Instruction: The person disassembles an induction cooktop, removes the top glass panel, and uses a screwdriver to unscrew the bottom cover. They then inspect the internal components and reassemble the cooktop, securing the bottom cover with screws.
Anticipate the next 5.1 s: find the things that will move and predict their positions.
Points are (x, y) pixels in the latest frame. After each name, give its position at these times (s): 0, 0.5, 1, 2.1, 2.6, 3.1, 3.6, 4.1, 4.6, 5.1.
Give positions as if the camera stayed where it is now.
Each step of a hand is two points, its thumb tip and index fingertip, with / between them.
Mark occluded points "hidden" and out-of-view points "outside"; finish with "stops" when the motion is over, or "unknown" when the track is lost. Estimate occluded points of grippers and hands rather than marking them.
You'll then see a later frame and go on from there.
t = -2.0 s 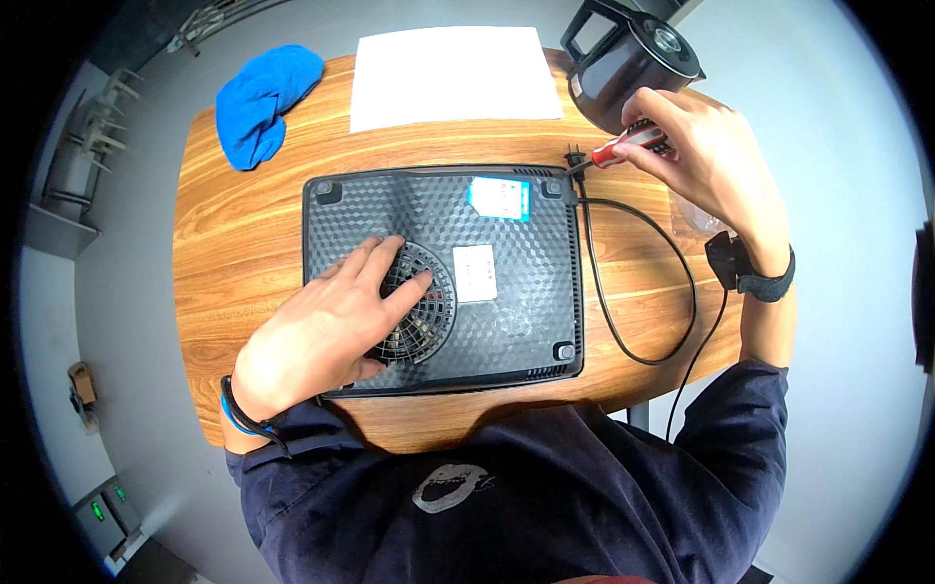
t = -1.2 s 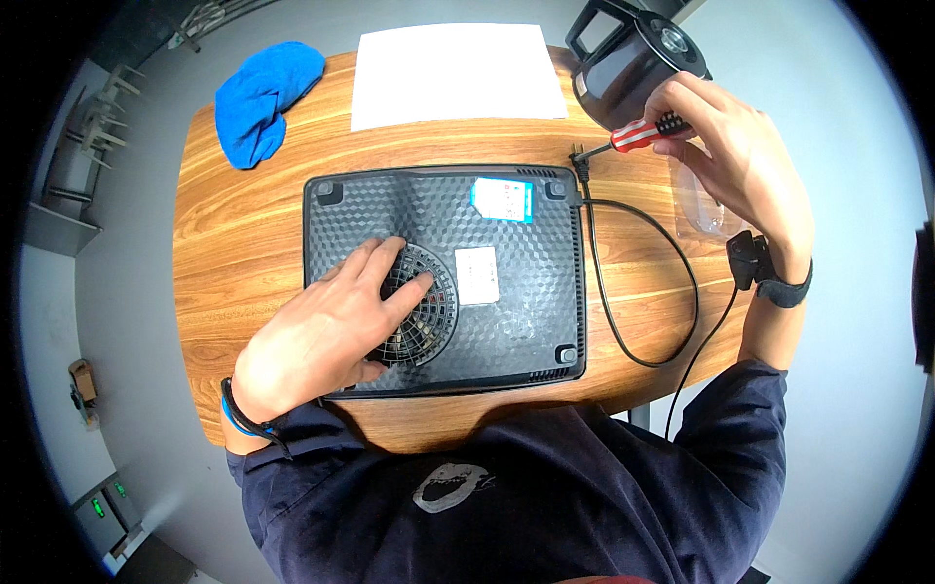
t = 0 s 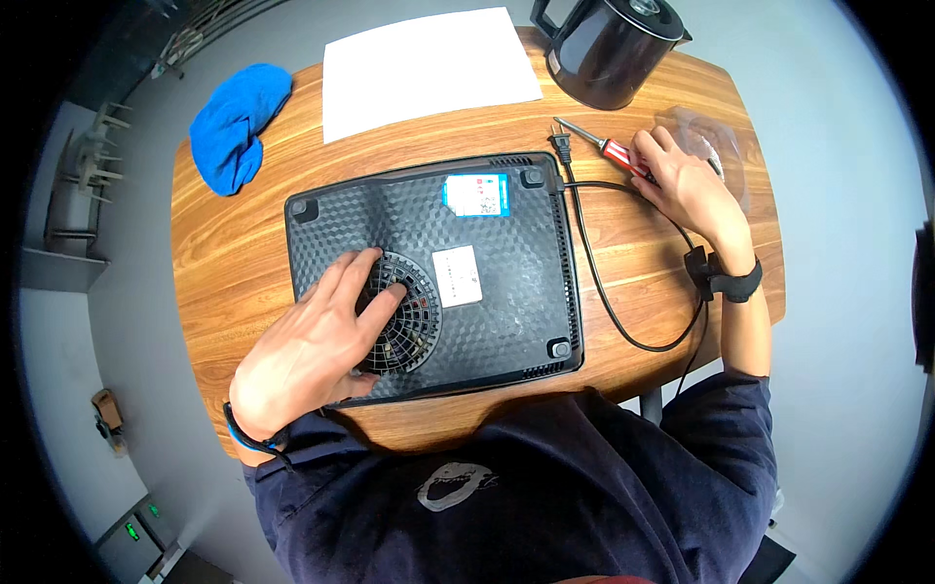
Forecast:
red and white handled screwdriver: (614, 152) (605, 142) (615, 152) (615, 152) (615, 152) (615, 152) (611, 149) (625, 122) (607, 131) (576, 135)
left hand: (360, 375)/(395, 289) (360, 377)/(394, 292) (357, 378)/(393, 297) (345, 357)/(326, 244) (416, 296)/(465, 182) (410, 295)/(466, 177) (417, 290)/(470, 173) (418, 285)/(467, 173) stops
right hand: (637, 177)/(642, 157) (630, 167)/(633, 149) (698, 149)/(699, 135) (706, 182)/(708, 174) (712, 173)/(718, 165) (704, 190)/(707, 184) (647, 176)/(649, 153) (662, 125)/(641, 103) (661, 124)/(619, 104) (583, 136)/(588, 100)

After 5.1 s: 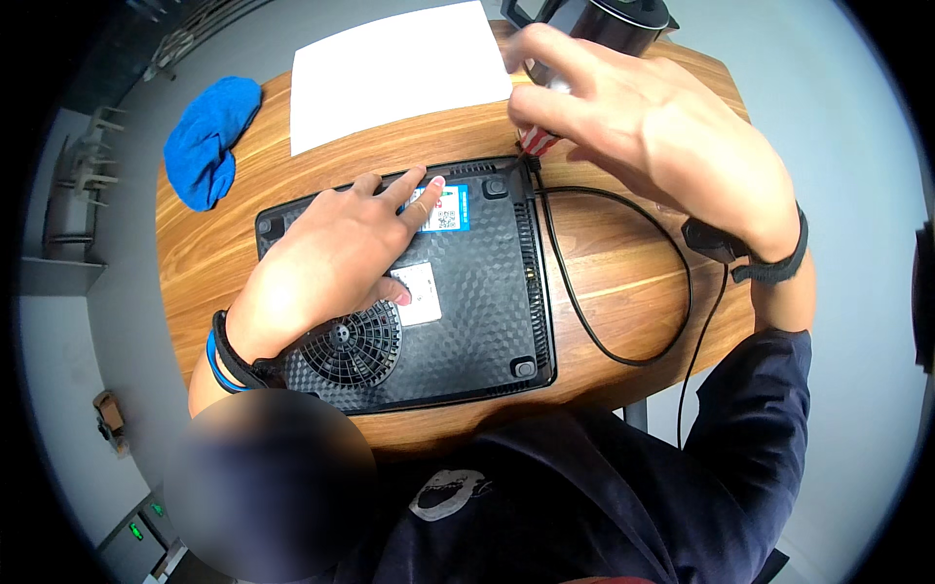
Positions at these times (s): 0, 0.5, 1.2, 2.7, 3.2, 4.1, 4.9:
red and white handled screwdriver: (538, 140) (543, 124) (544, 127) (536, 131) (555, 130) (609, 131) (586, 147)
right hand: (546, 140)/(546, 101) (535, 117)/(548, 79) (554, 119)/(542, 90) (536, 117)/(544, 89) (559, 126)/(580, 89) (629, 150)/(645, 132) (691, 189)/(701, 169)

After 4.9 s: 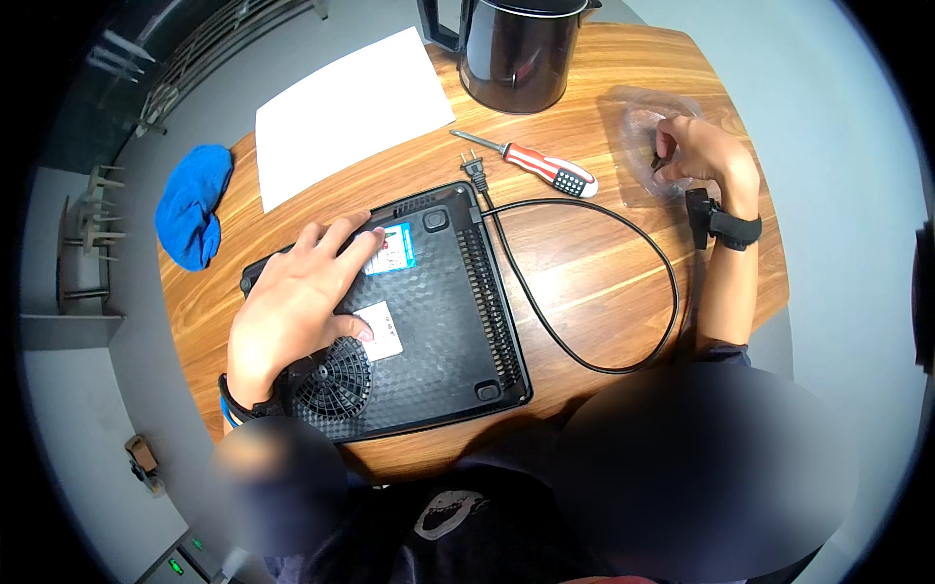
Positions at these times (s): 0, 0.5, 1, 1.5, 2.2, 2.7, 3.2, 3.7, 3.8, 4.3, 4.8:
clear plastic tray: (657, 143) (657, 143) (657, 143) (657, 143) (656, 153) (653, 154) (658, 160) (670, 166) (666, 164) (688, 162) (688, 162)
right hand: (665, 175)/(672, 152) (656, 176)/(651, 159) (658, 166)/(653, 145) (651, 189)/(648, 160) (662, 180)/(666, 156) (654, 200)/(649, 177) (667, 211)/(671, 192) (672, 209)/(666, 199) (670, 205)/(664, 196) (679, 170)/(683, 167) (507, 275)/(478, 186)

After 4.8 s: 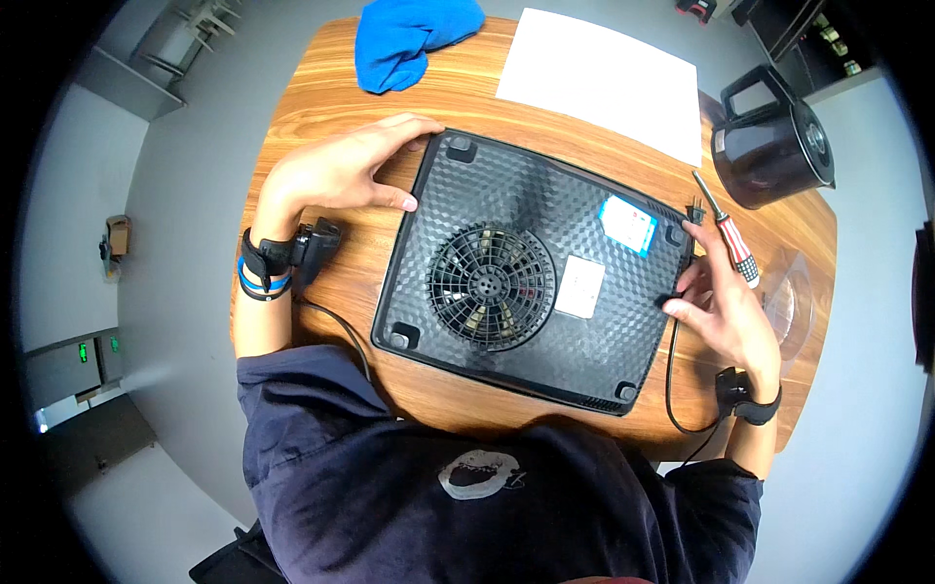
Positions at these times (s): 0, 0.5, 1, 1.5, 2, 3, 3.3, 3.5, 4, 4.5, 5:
black induction cooktop: (529, 272) (531, 266) (518, 244) (534, 254) (528, 237) (596, 245) stops
red and white handled screwdriver: (729, 234) (729, 234) (729, 234) (729, 234) (729, 234) (748, 246) (765, 277) (768, 285) (810, 270) stops
black electric kettle: (768, 149) (768, 149) (768, 149) (768, 149) (768, 149) (768, 149) (768, 149) (768, 149) (798, 215) (795, 237) (774, 218)
left hand: (410, 206)/(438, 126) (408, 215)/(426, 152) (380, 181)/(374, 148) (384, 187)/(392, 141) (368, 212)/(354, 191) (632, 246)/(669, 204) (748, 184)/(782, 163) (765, 168)/(788, 141) (766, 199)/(781, 169) (770, 239)/(807, 190) (739, 222)/(791, 165)
right hand: (668, 308)/(688, 228) (666, 293)/(686, 209) (650, 220)/(657, 160) (658, 358)/(669, 234) (653, 301)/(628, 194) (749, 269)/(745, 258) (762, 275)/(762, 270) (765, 278)/(764, 274) (793, 240)/(809, 216) (777, 250)/(801, 206) (741, 265)/(755, 216)

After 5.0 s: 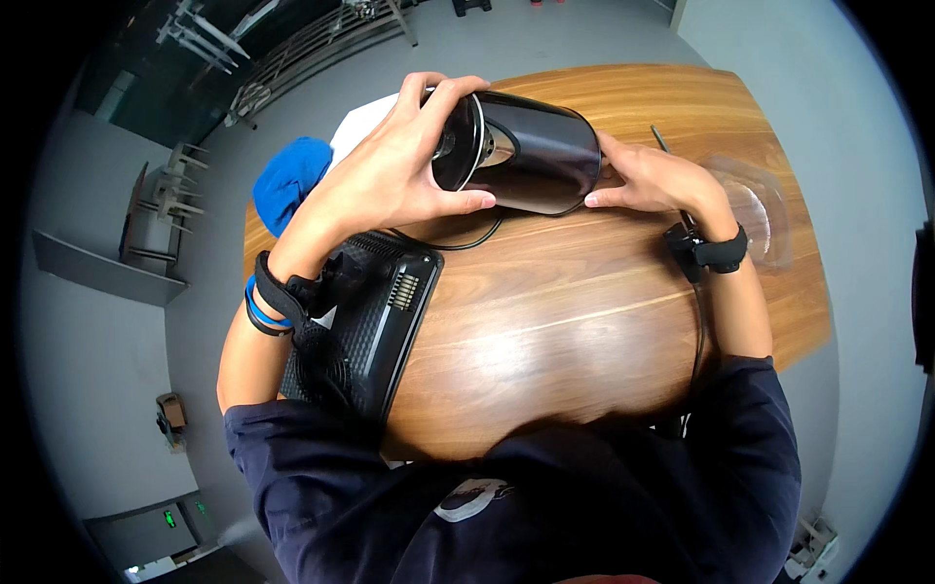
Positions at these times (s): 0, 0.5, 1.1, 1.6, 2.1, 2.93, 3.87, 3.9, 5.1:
red and white handled screwdriver: (666, 150) (666, 150) (666, 150) (668, 176) (629, 165) (583, 179) (576, 176) (576, 176) (562, 164)
black electric kettle: (519, 153) (468, 161) (455, 167) (464, 179) stops
left hand: (481, 197)/(485, 83) (410, 220)/(428, 112) (384, 221)/(421, 121) (426, 232)/(454, 125) (444, 232)/(481, 124) (444, 237)/(457, 120) (444, 240)/(458, 121) (444, 241)/(458, 121) (444, 250)/(456, 121)
right hand: (587, 203)/(581, 135) (581, 195)/(556, 105) (586, 196)/(559, 144) (660, 176)/(675, 163) (638, 177)/(626, 151) (586, 200)/(559, 177) (587, 200)/(562, 173) (587, 201)/(562, 174) (588, 182)/(581, 160)

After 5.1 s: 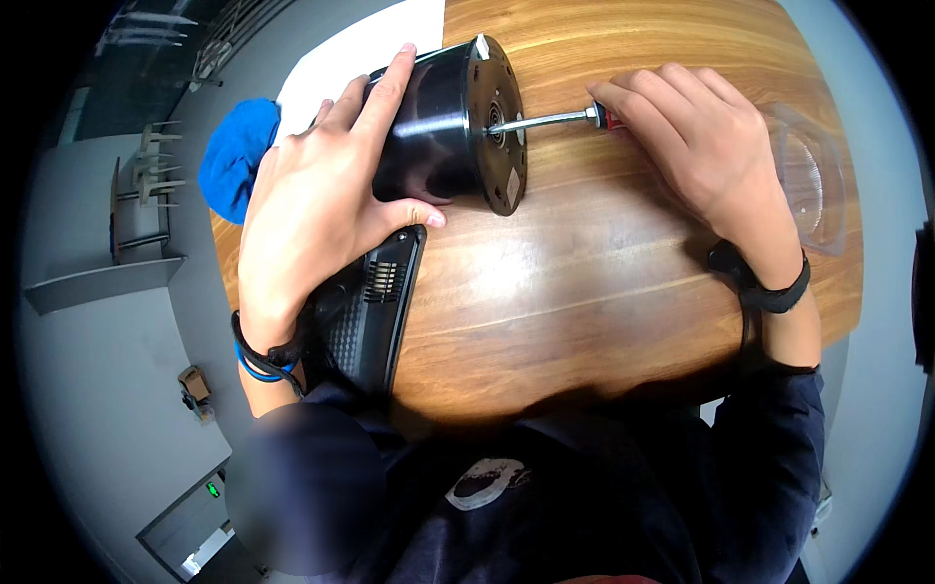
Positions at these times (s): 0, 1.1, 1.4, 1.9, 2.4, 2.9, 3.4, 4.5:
red and white handled screwdriver: (599, 115) (595, 158) (629, 108) (668, 77) (671, 113) (667, 113) (665, 115) (662, 121)
black electric kettle: (447, 128) (448, 126) (457, 129) (483, 172) (473, 183) (463, 177) (452, 173) (453, 171)
left hand: (426, 223)/(419, 47) (425, 217)/(420, 54) (434, 215)/(418, 50) (448, 268)/(419, 79) (429, 279)/(396, 82) (413, 267)/(380, 90) (409, 264)/(377, 92) (407, 258)/(368, 89)
right hand: (625, 128)/(617, 96) (581, 168)/(597, 161) (620, 142)/(615, 112) (664, 108)/(652, 65) (681, 147)/(655, 95) (675, 144)/(653, 92) (679, 146)/(654, 95) (677, 154)/(653, 104)

